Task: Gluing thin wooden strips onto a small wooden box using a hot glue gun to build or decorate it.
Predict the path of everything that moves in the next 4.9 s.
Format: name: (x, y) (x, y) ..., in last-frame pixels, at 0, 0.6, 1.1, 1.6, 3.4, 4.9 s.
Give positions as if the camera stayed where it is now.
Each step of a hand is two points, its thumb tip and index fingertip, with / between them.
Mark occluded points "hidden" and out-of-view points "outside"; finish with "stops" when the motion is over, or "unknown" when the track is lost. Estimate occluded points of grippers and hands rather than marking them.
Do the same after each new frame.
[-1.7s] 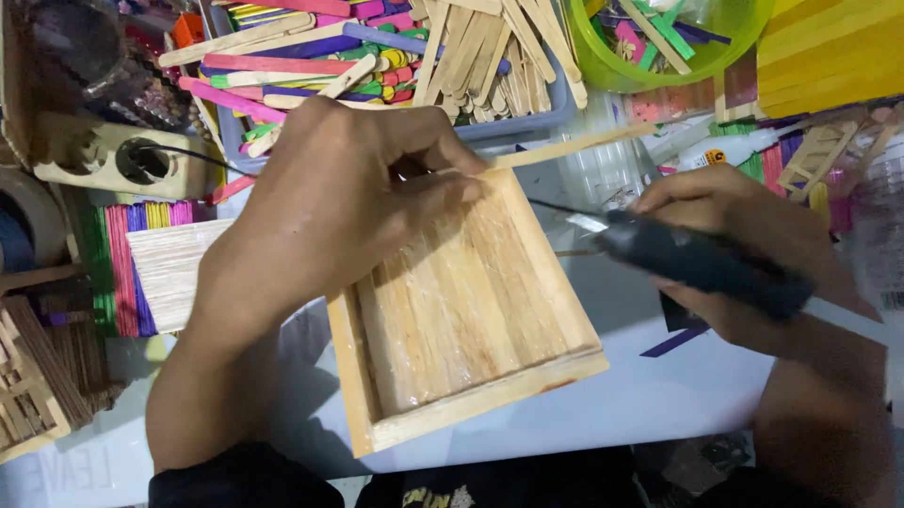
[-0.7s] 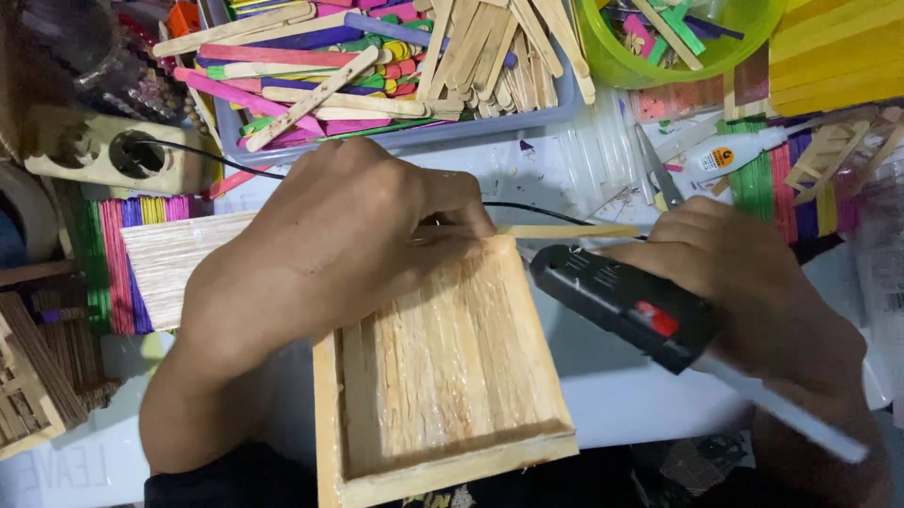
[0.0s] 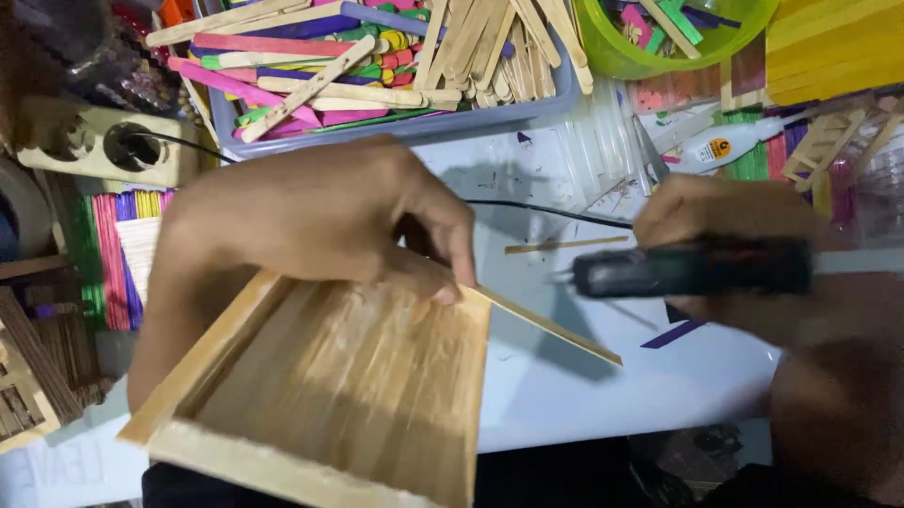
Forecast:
small wooden box: (339, 384) (403, 334) (399, 334) (399, 334) (391, 339) (398, 345)
black hot glue gun: (685, 270) (614, 291) (604, 301) (610, 302) (630, 328) (588, 304)
thin wooden strip: (547, 325) (570, 316) (600, 324) (605, 319) (589, 324) (587, 334)
left hand: (446, 304)/(462, 299) (494, 284)/(496, 282) (491, 277)/(493, 275) (486, 269)/(493, 270) (481, 272)/(488, 275) (478, 284)/(484, 281)
right hand: (673, 297)/(653, 283) (635, 308)/(598, 263) (619, 328)/(588, 267) (644, 326)/(595, 257) (684, 347)/(620, 287) (620, 296)/(573, 276)

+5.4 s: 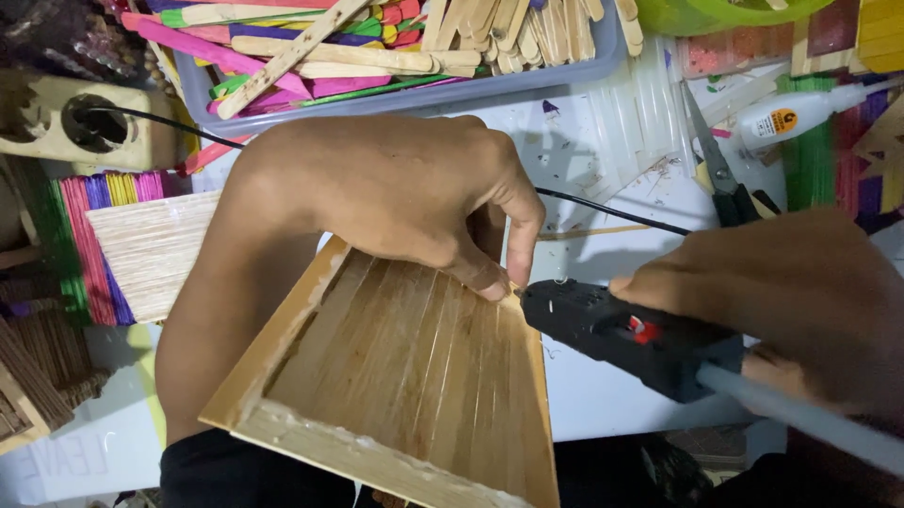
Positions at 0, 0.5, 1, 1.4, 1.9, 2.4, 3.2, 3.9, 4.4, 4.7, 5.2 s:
small wooden box: (405, 370) (405, 377) (406, 378) (406, 379) (400, 384) (396, 386) (405, 391) (402, 396) (401, 403) (400, 406) (395, 411)
black hot glue gun: (629, 334) (630, 366) (632, 356) (647, 353) (663, 348) (670, 344) (658, 339) (670, 346) (667, 342) (675, 349) (666, 351)
thin wooden strip: (575, 327) (524, 294) (519, 291) (521, 291) (525, 293) (529, 295) (531, 298) (532, 301) (533, 304) stops
left hand: (499, 299)/(508, 295) (497, 296)/(507, 297) (494, 294)/(508, 296) (495, 296)/(509, 292) (496, 299)/(510, 292) (496, 298)/(511, 295) (505, 296)/(512, 301) (500, 297)/(513, 305) (507, 304)/(518, 312) stops
right hand: (647, 358)/(615, 292) (654, 368)/(636, 315) (652, 375)/(630, 303) (672, 369)/(639, 296) (777, 390)/(650, 283) (737, 372)/(642, 281) (730, 356)/(640, 281) (746, 404)/(647, 283) (739, 382)/(643, 281) (742, 409)/(651, 279) (770, 380)/(648, 288)

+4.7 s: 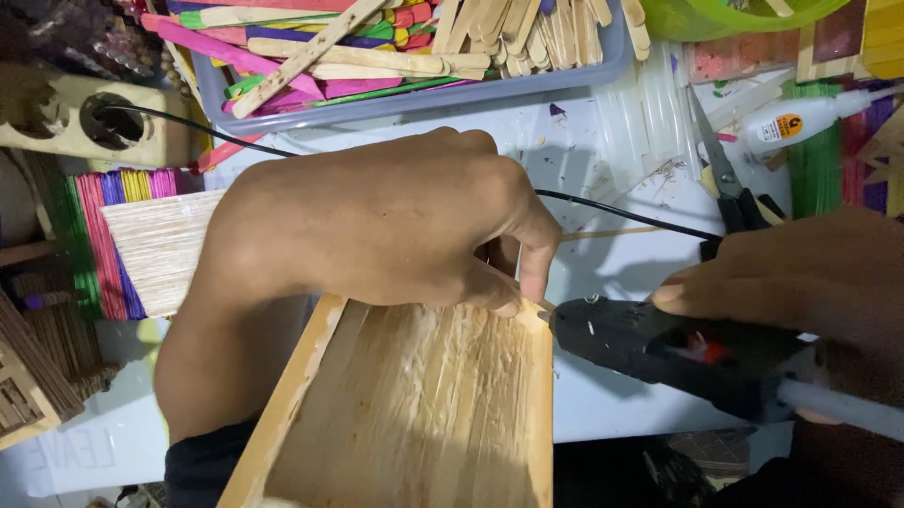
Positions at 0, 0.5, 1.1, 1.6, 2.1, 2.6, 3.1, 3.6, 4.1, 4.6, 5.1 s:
small wooden box: (407, 401) (403, 405) (405, 405) (404, 405) (402, 405) (401, 405) (401, 403) (391, 409) (382, 426) outside hidden
black hot glue gun: (678, 351) (670, 353) (684, 354) (671, 357) (661, 353) (667, 358) (666, 364) (700, 368) (787, 349) outside (638, 314)
thin wooden strip: (541, 306) (540, 310) (543, 310) (542, 308) (537, 307) (537, 306) (538, 305) (548, 312) (589, 338) (784, 440) hidden
left hand: (512, 298)/(519, 312) (517, 304)/(519, 316) (516, 304)/(523, 314) (514, 301)/(522, 314) (514, 305)/(522, 318) (516, 305)/(521, 318) (515, 303)/(522, 315) (514, 308)/(514, 318) (504, 314)/(518, 318) (573, 391)/(560, 382) unknown
right hand: (744, 412)/(655, 282) (772, 382)/(652, 290) (754, 392)/(662, 279) (762, 382)/(650, 292) (717, 368)/(644, 288) (744, 382)/(652, 290) (728, 385)/(648, 299) (766, 393)/(678, 290) (894, 384)/(822, 329) outside/(881, 153) (636, 289)/(618, 248)

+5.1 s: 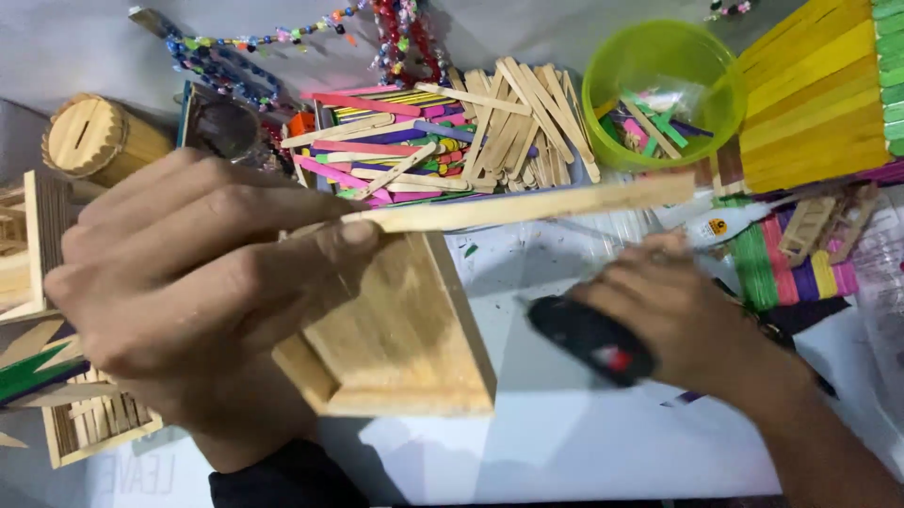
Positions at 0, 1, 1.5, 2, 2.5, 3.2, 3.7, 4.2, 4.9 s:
small wooden box: (384, 319) (572, 356) (568, 359) (562, 362) (563, 362) (545, 375) (537, 377) (520, 392) (512, 393)
black hot glue gun: (590, 339) (590, 291) stops
thin wooden strip: (523, 206) (709, 352) (710, 354) (708, 349) (714, 348) (712, 346) (710, 339) (689, 314) (676, 307)
left hand: (384, 246)/(366, 248) (611, 318)/(582, 328) (616, 322)/(572, 334) (612, 316)/(575, 326) (583, 309)/(600, 306) (604, 312)/(598, 310) (584, 307)/(610, 299) (573, 315)/(582, 303) (574, 321)/(575, 306)
right hand: (594, 328)/(577, 297) (654, 366)/(665, 326) (651, 362)/(644, 331) (667, 351)/(643, 330) (666, 347)/(646, 331) (658, 340)/(640, 322) (657, 336)/(632, 312) (633, 317)/(617, 291) (630, 316)/(606, 292)

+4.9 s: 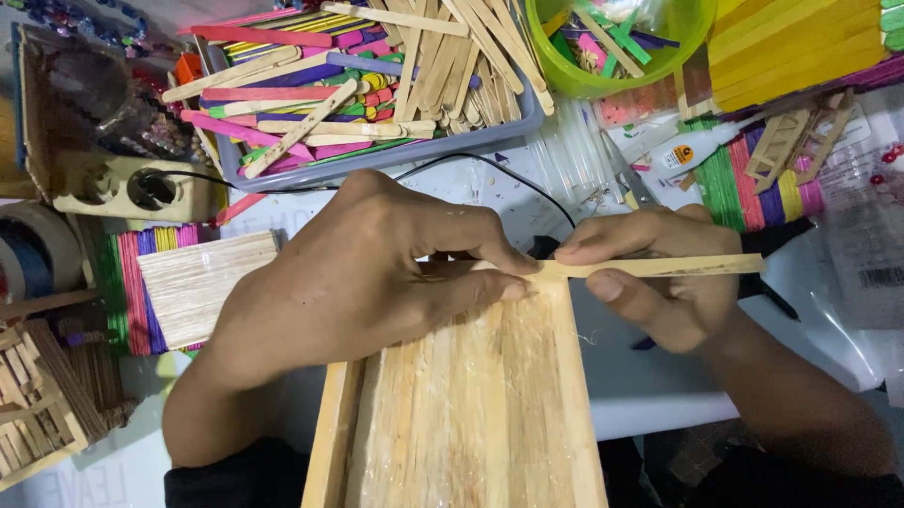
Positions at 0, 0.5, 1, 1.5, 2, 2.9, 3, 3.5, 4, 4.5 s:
small wooden box: (456, 392) (455, 395) (458, 398) (449, 404) (455, 405) (439, 404) (425, 390) (509, 408) (527, 382) (523, 361)
thin wooden strip: (647, 267) (649, 280) (654, 284) (659, 290) (661, 289) (650, 299) (640, 289) (694, 368) (649, 327) (602, 311)
left hand: (526, 298)/(527, 277) (520, 300)/(517, 273) (522, 304)/(527, 277) (516, 307)/(515, 307) (520, 309)/(541, 288) (497, 315)/(514, 296) (481, 298)/(492, 285) (561, 382)/(519, 391) (578, 346)/(544, 348) (569, 325)/(551, 327)
right hand: (594, 278)/(567, 250) (592, 283)/(573, 259) (591, 289)/(572, 265) (596, 296)/(574, 269) (596, 293)/(577, 267) (600, 320)/(600, 258) (643, 272)/(642, 226) outside/(878, 188) (641, 357)/(637, 298) (620, 315)/(619, 300)

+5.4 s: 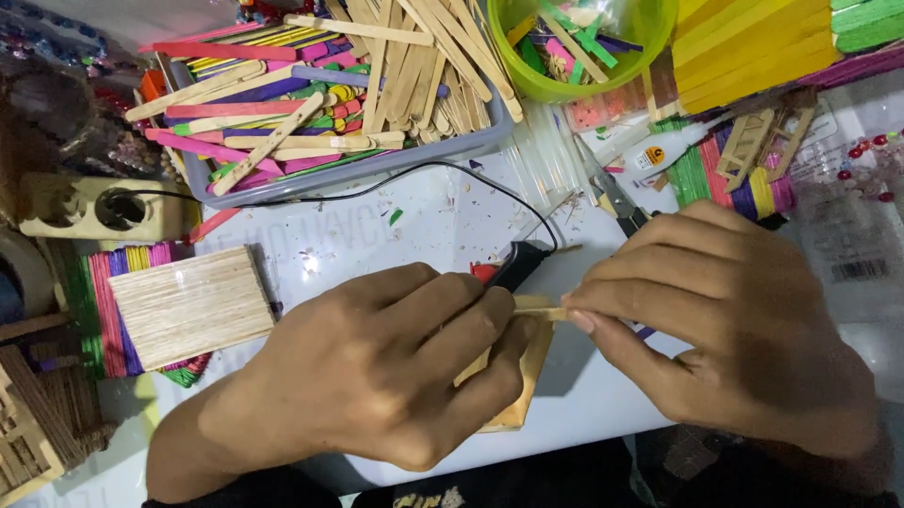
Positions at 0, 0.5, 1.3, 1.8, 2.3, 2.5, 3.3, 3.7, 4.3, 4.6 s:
small wooden box: (473, 371) (456, 378) (416, 423) (383, 324) (379, 395) (385, 405) (394, 395) (397, 399) (394, 404) (394, 408)
thin wooden strip: (551, 313) (616, 310) (620, 362) (541, 220) (594, 281) (593, 286) (498, 273) (498, 277) (496, 283) (496, 289)
left hand: (522, 328)/(503, 335) (499, 326)/(476, 339) (488, 347)/(475, 344) (428, 224)/(423, 240) (444, 301)/(441, 285) (442, 302)/(450, 283) (453, 286)/(453, 284) (455, 289)/(450, 271) (458, 291)/(456, 296) (458, 300)/(453, 283)
right hand: (570, 312)/(575, 308) (687, 252)/(686, 249) (646, 240)/(639, 239) unknown

